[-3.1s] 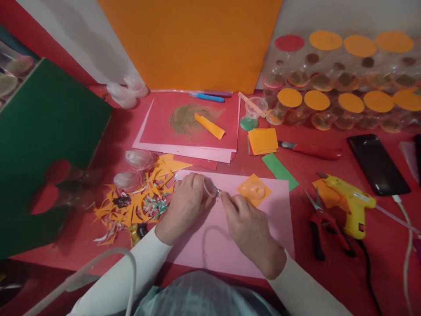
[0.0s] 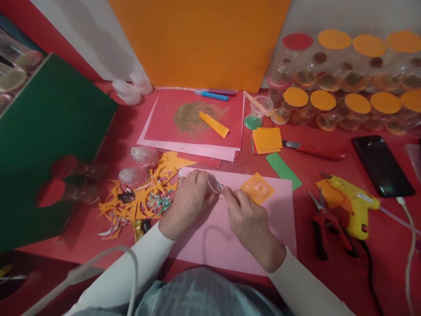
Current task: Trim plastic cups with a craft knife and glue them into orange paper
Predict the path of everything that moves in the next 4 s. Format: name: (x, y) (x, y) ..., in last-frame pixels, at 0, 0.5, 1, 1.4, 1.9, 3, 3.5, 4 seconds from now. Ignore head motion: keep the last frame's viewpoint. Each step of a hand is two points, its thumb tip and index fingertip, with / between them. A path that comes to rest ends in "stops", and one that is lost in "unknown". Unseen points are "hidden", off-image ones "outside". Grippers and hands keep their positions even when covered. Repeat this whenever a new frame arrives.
right hand: (233, 201)/(225, 189) (233, 198)/(225, 190) (233, 204)/(224, 192) (231, 204)/(223, 191) (234, 201)/(229, 196) (234, 203)/(231, 204) stops

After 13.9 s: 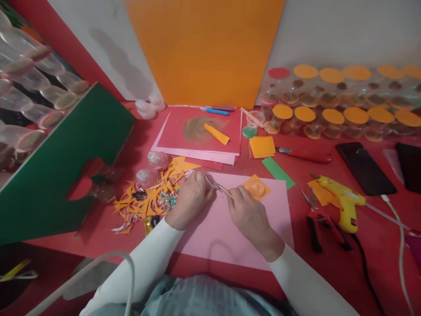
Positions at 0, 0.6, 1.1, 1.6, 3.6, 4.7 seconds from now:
clear plastic cup: (209, 181) (210, 181) (222, 193) (229, 193) (224, 192) (224, 192)
wooden-handled craft knife: (225, 190) (227, 192) (239, 187) (242, 192) (234, 190) (235, 185)
left hand: (209, 187)/(207, 184) (208, 187)/(207, 182) (220, 192)/(221, 183) (227, 196)/(230, 184) (233, 195)/(224, 185) unknown
right hand: (231, 196)/(230, 200) (233, 197)/(232, 200) (227, 193)/(237, 199) (236, 194)/(246, 206) (229, 191)/(235, 197) (228, 190)/(237, 199)

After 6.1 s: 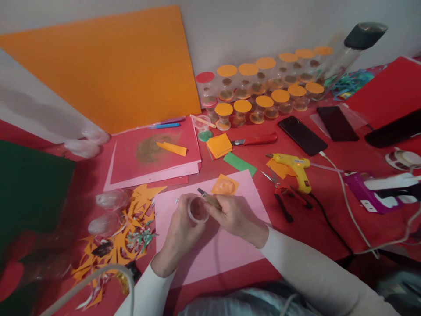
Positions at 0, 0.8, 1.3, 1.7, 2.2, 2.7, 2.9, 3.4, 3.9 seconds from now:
clear plastic cup: (198, 210) (197, 210) (193, 211) (195, 209) (193, 212) (194, 211) (192, 213) (192, 216) (197, 213)
wooden-handled craft knife: (208, 200) (208, 201) (215, 199) (210, 201) (216, 200) (210, 203) (215, 202) (220, 196) (211, 203)
left hand: (204, 211)/(198, 202) (201, 211)/(196, 202) (206, 214)/(201, 206) (202, 212)/(196, 202) (208, 215)/(202, 206) (203, 212)/(196, 204) (206, 220)/(200, 208) (208, 225)/(201, 211) (202, 215)/(197, 205)

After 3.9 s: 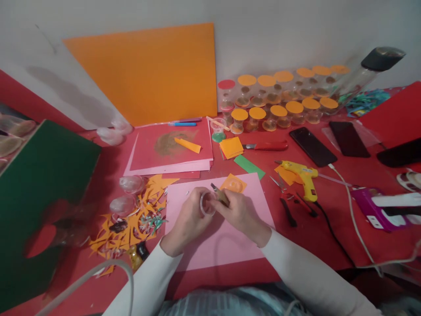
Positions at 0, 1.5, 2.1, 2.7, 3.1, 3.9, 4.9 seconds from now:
left hand: (211, 206)/(208, 197) (207, 200)/(211, 202) (208, 206)/(211, 204) (208, 204)/(210, 206) (212, 207)/(212, 201) (215, 207)/(210, 195) (221, 209)/(212, 196)

